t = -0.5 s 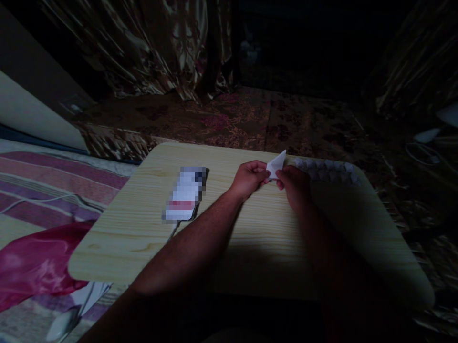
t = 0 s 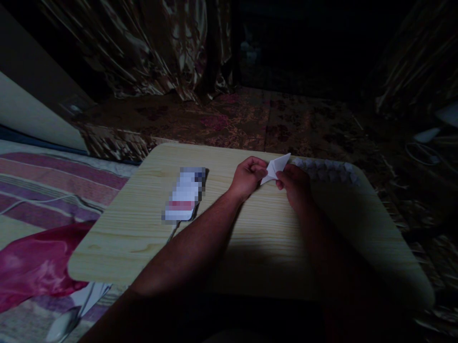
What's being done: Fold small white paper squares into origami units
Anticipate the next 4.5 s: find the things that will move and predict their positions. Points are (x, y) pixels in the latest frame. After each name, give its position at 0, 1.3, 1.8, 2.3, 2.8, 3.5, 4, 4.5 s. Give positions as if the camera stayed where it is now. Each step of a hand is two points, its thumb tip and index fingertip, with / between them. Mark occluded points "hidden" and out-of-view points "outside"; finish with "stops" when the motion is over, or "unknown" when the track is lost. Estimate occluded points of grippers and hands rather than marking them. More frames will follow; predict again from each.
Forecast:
folded white origami paper: (276, 168) (276, 171) (270, 182) (273, 177) (272, 177) (269, 184) (269, 182) (267, 185)
left hand: (270, 172)/(265, 167) (273, 173)/(270, 165) (276, 172)/(270, 167) (280, 181)/(277, 165) (270, 178)/(276, 170) (267, 176)/(272, 173) (274, 180)/(273, 170) (276, 178)/(274, 176)
right hand: (276, 172)/(279, 172) (280, 173)/(286, 158) (270, 176)/(269, 172) (278, 171)/(278, 172) (275, 172)/(277, 171) (282, 176)/(280, 175) (278, 173)/(277, 175) (277, 176)/(276, 179)

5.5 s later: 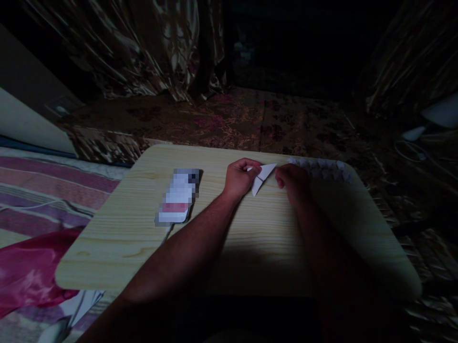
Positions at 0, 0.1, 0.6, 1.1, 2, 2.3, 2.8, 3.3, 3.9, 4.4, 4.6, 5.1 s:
folded white origami paper: (262, 177) (262, 176) (265, 176) (268, 174) stops
right hand: (277, 169)/(278, 174) (273, 170)/(275, 176) (271, 172)/(274, 178) (273, 171)/(274, 176) (271, 174)/(271, 176) (271, 174)/(271, 176) (272, 175)/(272, 177) (273, 174)/(272, 177) (270, 176)/(273, 182) (269, 176)/(269, 180) (268, 175)/(267, 179) (264, 176)/(264, 178)

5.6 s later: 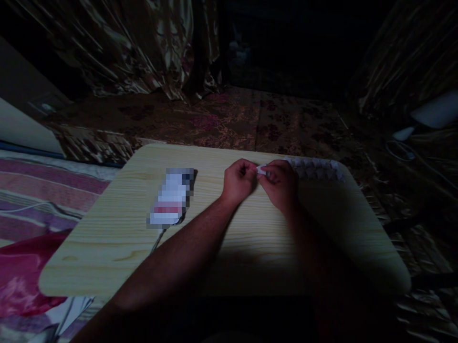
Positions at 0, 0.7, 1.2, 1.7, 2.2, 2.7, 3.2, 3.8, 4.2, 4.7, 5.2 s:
folded white origami paper: (261, 171) (261, 172) (260, 172) (261, 173) (261, 175) (261, 176) (261, 176) (262, 178) (261, 179) (264, 180) (263, 183)
left hand: (257, 169)/(255, 170) (261, 174)/(261, 176) (259, 171)/(258, 172) (259, 167)/(257, 169) (261, 170)/(257, 167) (260, 169)/(256, 167) (262, 171)/(257, 168) (263, 172)/(258, 172) (259, 170)/(257, 173) (265, 176)/(258, 180) (265, 181)/(257, 185)

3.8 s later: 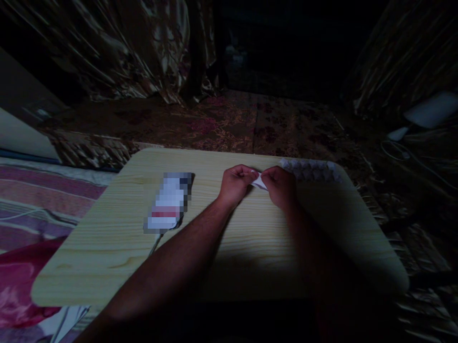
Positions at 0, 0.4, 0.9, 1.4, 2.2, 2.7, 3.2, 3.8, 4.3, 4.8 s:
folded white origami paper: (259, 180) (258, 182) (261, 183) (261, 185) (260, 169) (259, 169) (259, 172) (259, 174) (258, 175) (257, 180)
left hand: (260, 174)/(255, 175) (256, 172)/(254, 175) (262, 179)/(256, 183) (263, 184)/(254, 187) (255, 168)/(253, 175) (255, 168)/(254, 174) (261, 179)/(258, 178) (255, 175)/(256, 170) (254, 174)/(253, 168) (255, 176)/(255, 172)
right hand: (263, 175)/(262, 177) (263, 175)/(262, 178) (266, 176)/(265, 177) (263, 179)/(263, 181) (266, 171)/(269, 158) (264, 172)/(266, 161) (262, 173)/(269, 161) (267, 175)/(266, 167) (266, 176)/(263, 170) (265, 177)/(260, 174)

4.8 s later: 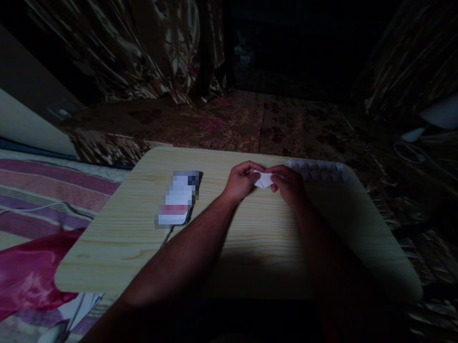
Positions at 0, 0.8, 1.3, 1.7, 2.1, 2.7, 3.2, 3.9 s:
right hand: (272, 177)/(267, 174) (273, 176)/(272, 165) (274, 170)/(274, 172) (272, 171)/(274, 176) (271, 173)/(273, 179) (269, 174)/(272, 179) (270, 175)/(273, 181) (268, 175)/(269, 180)

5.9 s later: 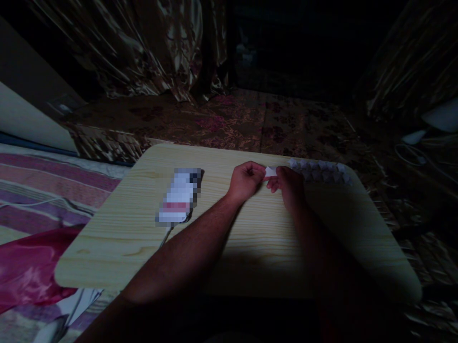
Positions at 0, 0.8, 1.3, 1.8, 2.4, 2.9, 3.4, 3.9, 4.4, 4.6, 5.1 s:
folded white origami paper: (271, 172) (267, 171) (269, 173) (269, 175) stops
right hand: (276, 166)/(271, 176) (270, 174)/(272, 172) stops

